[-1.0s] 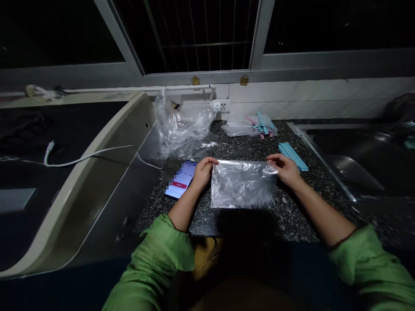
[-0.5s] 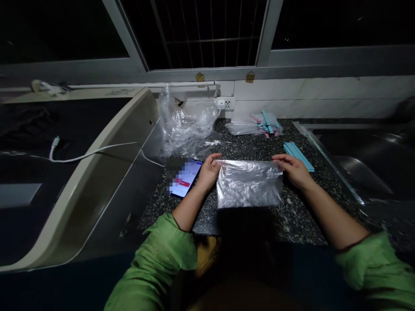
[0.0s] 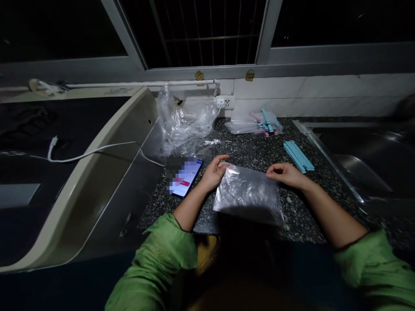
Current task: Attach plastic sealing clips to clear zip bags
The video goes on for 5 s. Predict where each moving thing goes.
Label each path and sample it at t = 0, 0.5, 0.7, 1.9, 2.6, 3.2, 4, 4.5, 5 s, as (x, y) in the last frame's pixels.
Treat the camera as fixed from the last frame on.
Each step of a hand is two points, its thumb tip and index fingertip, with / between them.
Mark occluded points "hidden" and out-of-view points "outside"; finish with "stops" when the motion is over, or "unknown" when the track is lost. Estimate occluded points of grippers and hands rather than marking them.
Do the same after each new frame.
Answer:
clear folded plastic bag: (249, 194) (249, 189) (250, 196) (249, 186) (241, 177) (235, 194) (236, 188) (235, 182) (233, 180)
left hand: (231, 166)/(228, 158) (233, 170)/(230, 172) (237, 173)/(233, 176) (229, 171)/(232, 172) (213, 167)/(216, 157) (236, 172)/(233, 177) (229, 163)/(227, 168) (231, 165)/(230, 167) (230, 164)/(226, 170)
right hand: (265, 175)/(266, 176) (263, 177)/(261, 175) (257, 183)/(258, 185) (261, 172)/(264, 170) (251, 164)/(254, 164) (237, 171)/(241, 172) (243, 167)/(247, 170) (242, 173)/(243, 173) (287, 154)/(288, 155)

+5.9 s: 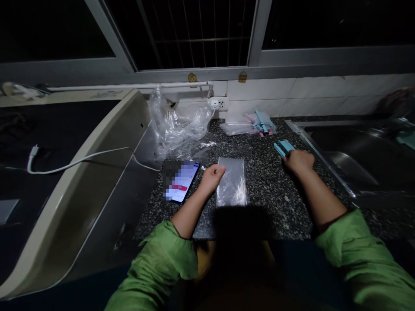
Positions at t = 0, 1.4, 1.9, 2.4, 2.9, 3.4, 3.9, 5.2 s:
clear folded plastic bag: (231, 182) (231, 189) (231, 193) (231, 195) (234, 196) (233, 196) (235, 197) (231, 188)
light blue sealing clip: (284, 155) (238, 163) (234, 168) (234, 169) (237, 170) (238, 171) (237, 171) (238, 164)
left hand: (228, 166)/(224, 172) (230, 168)/(229, 173) (231, 169)/(229, 173) (230, 167)/(227, 174) (236, 171)/(233, 174) (227, 165)/(230, 172) (227, 163)/(229, 172) (220, 158)/(223, 168)
right hand: (283, 158)/(290, 158) (247, 170)/(246, 167) (243, 174)/(241, 171) (242, 175)/(240, 172) (239, 174)/(240, 171) (241, 175)/(240, 172) (241, 174)/(239, 172) (248, 166)/(246, 163)

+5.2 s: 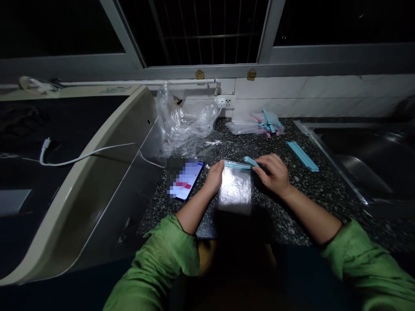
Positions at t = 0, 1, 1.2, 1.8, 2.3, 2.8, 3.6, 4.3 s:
clear folded plastic bag: (235, 188) (230, 181) (229, 181) (230, 182) (232, 184) (232, 184) (238, 181) (233, 180)
light blue sealing clip: (244, 164) (259, 157) (260, 156) (259, 157) (263, 163) (264, 163) (260, 165) (257, 167)
left hand: (226, 158)/(228, 168) (213, 151)/(218, 161) (212, 151)/(218, 160) (213, 153)/(218, 163) (216, 155)/(221, 165) (220, 155)/(223, 164) (232, 166)/(231, 165) (230, 163)/(226, 168)
right hand: (254, 167)/(253, 164) (282, 152)/(282, 150) (283, 151)/(282, 149) (279, 152)/(279, 150) (257, 165)/(258, 162) (258, 164)/(258, 163) (254, 165)/(256, 165) (252, 169)/(254, 167)

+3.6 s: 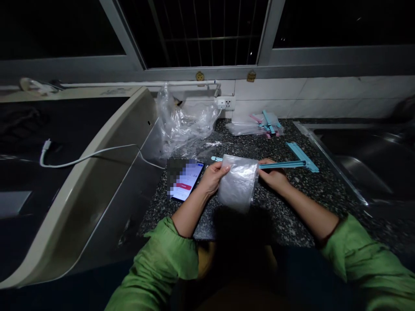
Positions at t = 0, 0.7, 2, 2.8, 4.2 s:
clear folded plastic bag: (238, 182) (233, 181) (227, 181) (232, 186) (234, 190)
light blue sealing clip: (260, 166) (257, 169) (247, 168) (240, 166) (234, 171)
left hand: (232, 167)/(231, 166) (230, 164)/(226, 170) (225, 165)/(221, 171) (233, 169)/(229, 174) (232, 173)/(231, 174)
right hand: (255, 166)/(256, 166) (253, 170)/(254, 168) (253, 168)/(252, 166) (248, 175)/(246, 170) (244, 177)/(241, 173)

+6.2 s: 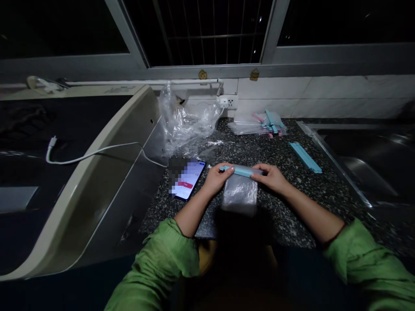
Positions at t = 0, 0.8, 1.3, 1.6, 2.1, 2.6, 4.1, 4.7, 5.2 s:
clear folded plastic bag: (241, 189) (236, 182) (237, 169) (243, 143) (254, 115) (249, 122) stops
light blue sealing clip: (239, 171) (235, 165) (238, 153) (251, 130) (267, 110) (268, 117) (265, 120) stops
thin transparent plastic bag: (209, 149) (209, 149) (209, 149) (209, 149) (209, 149) (209, 149) (244, 161) (256, 177) (258, 179)
left hand: (237, 168)/(233, 168) (225, 160)/(222, 162) (236, 166)/(232, 167) (233, 148)/(232, 150) (249, 129)/(245, 125) (252, 145)/(253, 142) (202, 163)/(193, 157) (243, 194)/(245, 194) (235, 180)/(232, 171)
right hand: (249, 175)/(250, 172) (253, 169)/(252, 165) (254, 159)/(254, 158) (261, 141)/(262, 141) (267, 123)/(269, 125) (267, 125)/(269, 126) (278, 169)/(280, 173) (281, 184)/(290, 187) (269, 166)/(264, 162)

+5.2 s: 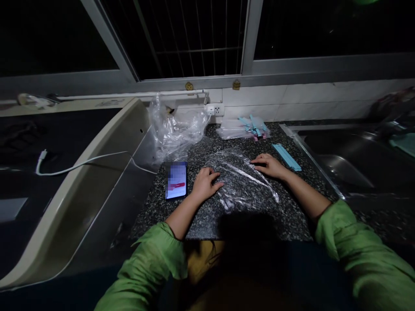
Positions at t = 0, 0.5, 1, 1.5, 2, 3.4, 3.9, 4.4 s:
thin transparent plastic bag: (242, 180) (237, 177) (230, 164) (225, 181) (232, 184) (230, 185) (232, 187) (234, 190)
left hand: (222, 183)/(220, 174) (214, 173)/(215, 174) (210, 179)/(213, 179) (229, 208)/(229, 212) (241, 199)/(239, 193) (217, 177)/(212, 167) (221, 181)/(220, 184) (216, 183)/(223, 185)
right hand: (254, 168)/(250, 164) (254, 161)/(254, 164) (259, 155)/(258, 156) (254, 179)/(249, 178) (252, 183)/(250, 180) (249, 183)/(250, 186) (252, 174)/(252, 177) (244, 161)/(243, 163)

